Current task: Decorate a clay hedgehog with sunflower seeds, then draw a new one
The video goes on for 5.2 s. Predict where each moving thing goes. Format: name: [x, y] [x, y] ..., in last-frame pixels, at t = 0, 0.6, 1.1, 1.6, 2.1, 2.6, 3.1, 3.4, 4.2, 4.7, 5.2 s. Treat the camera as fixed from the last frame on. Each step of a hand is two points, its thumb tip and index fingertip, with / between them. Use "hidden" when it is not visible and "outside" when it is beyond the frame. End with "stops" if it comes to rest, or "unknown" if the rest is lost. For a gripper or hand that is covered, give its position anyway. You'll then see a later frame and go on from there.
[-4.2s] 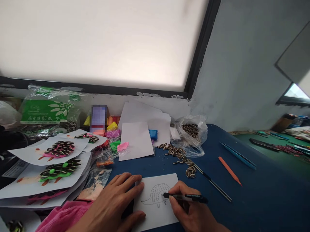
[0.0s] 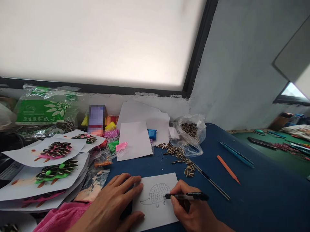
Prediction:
black pen: [186, 196] [188, 193] [187, 194] [188, 194] [189, 189] [189, 190] [189, 191] [191, 186] stops
right hand: [171, 195]/[173, 201] [172, 193]/[175, 198] [172, 194]/[175, 199] [172, 196]/[176, 199] [174, 190]/[176, 195] [174, 192]/[176, 196] [175, 194]/[177, 198] [177, 190]/[179, 193] [176, 191]/[178, 195] [176, 188]/[178, 193] [176, 189]/[179, 193]

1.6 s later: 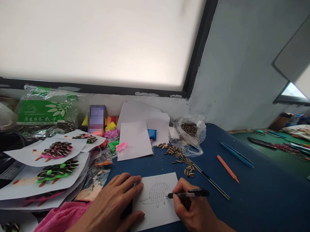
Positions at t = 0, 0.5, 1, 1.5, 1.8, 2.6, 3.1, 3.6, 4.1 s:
black pen: [188, 194] [189, 189] [189, 190] [189, 191] [191, 186] stops
right hand: [172, 196]/[176, 199] [174, 190]/[176, 195] [174, 191]/[176, 196] [175, 194]/[177, 197] [177, 190]/[179, 193] [176, 190]/[179, 195] [176, 188]/[178, 193] [177, 189]/[179, 193] [177, 190]/[180, 194]

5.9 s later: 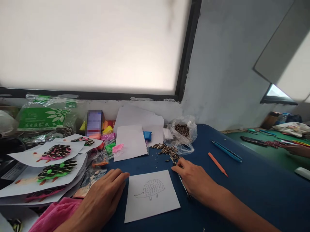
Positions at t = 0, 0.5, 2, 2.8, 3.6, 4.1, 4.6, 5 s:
black pen: [184, 184] hidden [190, 175] stops
clear bag of peach clay: [88, 184] [88, 184] [88, 184] [88, 184] [88, 184] [101, 176] [113, 169] [121, 164]
small bag of pink clay: [118, 149] [118, 149] [118, 149] [118, 149] [133, 151] stops
left hand: [125, 180]/[131, 179] [101, 196]/[116, 189] [125, 167]/[134, 168] [137, 160]/[143, 154] [128, 154]/[135, 145] [122, 136]/[129, 133] [124, 135]/[131, 132] [123, 134]/[127, 131]
right hand: [186, 176]/[172, 172] [183, 175]/[176, 175] [170, 163]/[165, 167] [154, 154]/[153, 157] [137, 153]/[137, 157] [101, 179]/[99, 182] [92, 180]/[90, 184] [125, 164]/[125, 168]

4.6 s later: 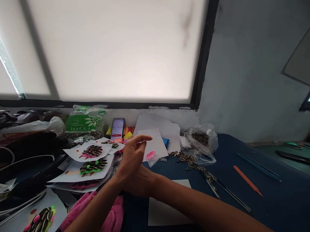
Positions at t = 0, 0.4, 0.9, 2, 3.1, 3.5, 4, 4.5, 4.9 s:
clear bag of peach clay: [136, 171] [144, 167] [158, 159] [160, 162] [161, 162] [160, 161] [159, 160] [161, 166] [162, 160]
left hand: [147, 140]/[152, 138] [146, 139]/[148, 137] [163, 152]/[160, 159] [162, 161]/[159, 162] [161, 154]/[161, 157] [162, 154]/[161, 162] [159, 152]/[161, 156] [162, 154]/[162, 163] [165, 161]/[164, 162]
right hand: [117, 180]/[115, 184] [146, 168]/[146, 172] [163, 157]/[159, 153] [164, 163]/[165, 161] [166, 167]/[165, 163] [162, 161]/[165, 162] [163, 160]/[164, 161] [160, 168]/[167, 167] [161, 159]/[165, 162]

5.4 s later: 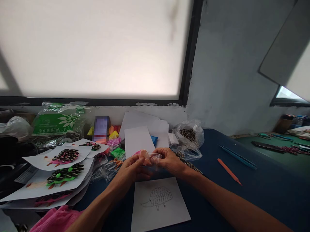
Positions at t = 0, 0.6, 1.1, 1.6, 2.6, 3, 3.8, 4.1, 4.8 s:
left hand: [148, 156]/[150, 159] [150, 156]/[151, 166] [149, 157]/[147, 162] [147, 155]/[146, 158] [139, 151]/[138, 154] [147, 156]/[144, 158] [149, 159]/[143, 160] [148, 156]/[144, 160] [148, 157]/[144, 163]
right hand: [147, 160]/[152, 161] [146, 163]/[145, 160] [147, 162]/[148, 159] [149, 158]/[149, 158] [151, 156]/[156, 155] [154, 160]/[150, 163] [148, 161]/[147, 163] [151, 162]/[148, 163] [149, 155]/[146, 161]

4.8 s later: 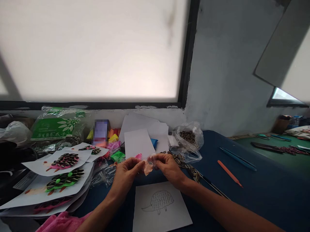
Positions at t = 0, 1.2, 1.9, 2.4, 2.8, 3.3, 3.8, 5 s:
left hand: [148, 160]/[144, 167] [147, 162]/[142, 159] [145, 161]/[143, 157] [149, 162]/[144, 160] [145, 157]/[141, 159] [151, 165]/[145, 158] [148, 160]/[144, 165] [147, 161]/[143, 158]
right hand: [149, 158]/[147, 164] [150, 161]/[146, 164] [149, 159]/[148, 165] [150, 159]/[147, 163] [149, 160]/[147, 165] [149, 157]/[149, 163] [147, 160]/[148, 165] [147, 166]/[142, 167]

